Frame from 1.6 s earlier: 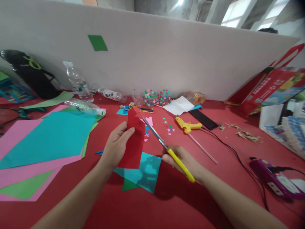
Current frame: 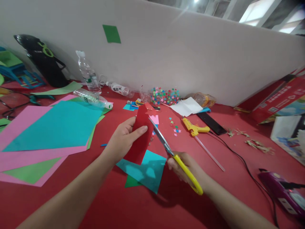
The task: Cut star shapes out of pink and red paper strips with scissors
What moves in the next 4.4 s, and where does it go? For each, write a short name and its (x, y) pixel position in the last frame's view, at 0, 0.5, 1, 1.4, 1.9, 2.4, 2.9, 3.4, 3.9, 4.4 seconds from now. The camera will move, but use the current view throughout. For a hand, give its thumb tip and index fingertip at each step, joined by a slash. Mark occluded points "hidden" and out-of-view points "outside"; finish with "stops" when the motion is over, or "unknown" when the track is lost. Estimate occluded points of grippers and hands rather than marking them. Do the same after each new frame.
red paper strip: (140, 138) (137, 138) (134, 139) (133, 140) (134, 140) (135, 138) (141, 140) (137, 142) (136, 140) (139, 141)
yellow-handled scissors: (172, 154) (171, 155) (171, 156) (171, 155) (172, 155) (171, 155) (169, 153) (165, 153) (165, 152) (168, 149)
left hand: (149, 126)/(149, 126) (147, 126)/(147, 126) (147, 128)/(147, 127) (147, 128)/(147, 128) (146, 128)/(146, 129) (146, 126)/(147, 128) (145, 126)/(146, 124) (143, 127)/(144, 123) (141, 127)/(141, 128) (144, 124)/(142, 127)
right hand: (167, 160)/(175, 169) (166, 161)/(174, 171) (166, 161)/(174, 171) (165, 161)/(174, 171) (165, 159)/(173, 171) (165, 160)/(173, 170) (160, 158)/(167, 168) (161, 156)/(165, 166) (160, 159)/(168, 166) (163, 159)/(175, 160)

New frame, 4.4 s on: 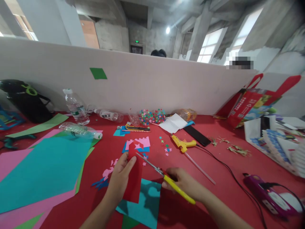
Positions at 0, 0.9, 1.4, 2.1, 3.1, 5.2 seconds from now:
red paper strip: (134, 174) (142, 172) (155, 161) (154, 163) (140, 158) (114, 140)
yellow-handled scissors: (163, 175) (169, 179) (173, 175) (172, 175) (173, 175) (169, 170)
left hand: (137, 155)/(135, 158) (145, 154)/(146, 155) (155, 145)/(155, 147) (153, 146)/(156, 149) (149, 143)/(151, 143) (138, 142)/(141, 150)
right hand: (159, 188)/(170, 185) (171, 188)/(173, 202) (171, 180)/(169, 193) (171, 178)/(160, 190) (171, 179)/(174, 189) (165, 178)/(171, 186)

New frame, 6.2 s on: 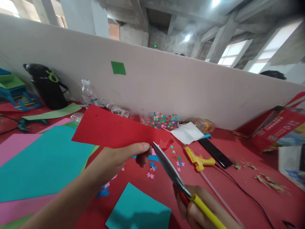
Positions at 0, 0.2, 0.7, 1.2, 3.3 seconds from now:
red paper strip: (117, 132) (118, 131) (119, 132) (117, 134) (133, 162)
right hand: (189, 202)/(181, 210) (187, 204)/(186, 216) (185, 200)/(186, 213) (184, 198)/(186, 211) (187, 202)/(178, 217)

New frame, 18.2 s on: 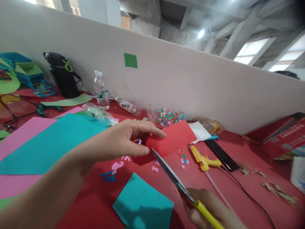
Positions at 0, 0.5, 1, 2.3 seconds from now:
red paper strip: (171, 139) (171, 133) (175, 105) (170, 101)
yellow-handled scissors: hidden hidden (192, 170) (185, 160)
left hand: (145, 148)/(166, 138) (151, 146)/(164, 133) (164, 122)/(168, 103) (164, 114)/(163, 98)

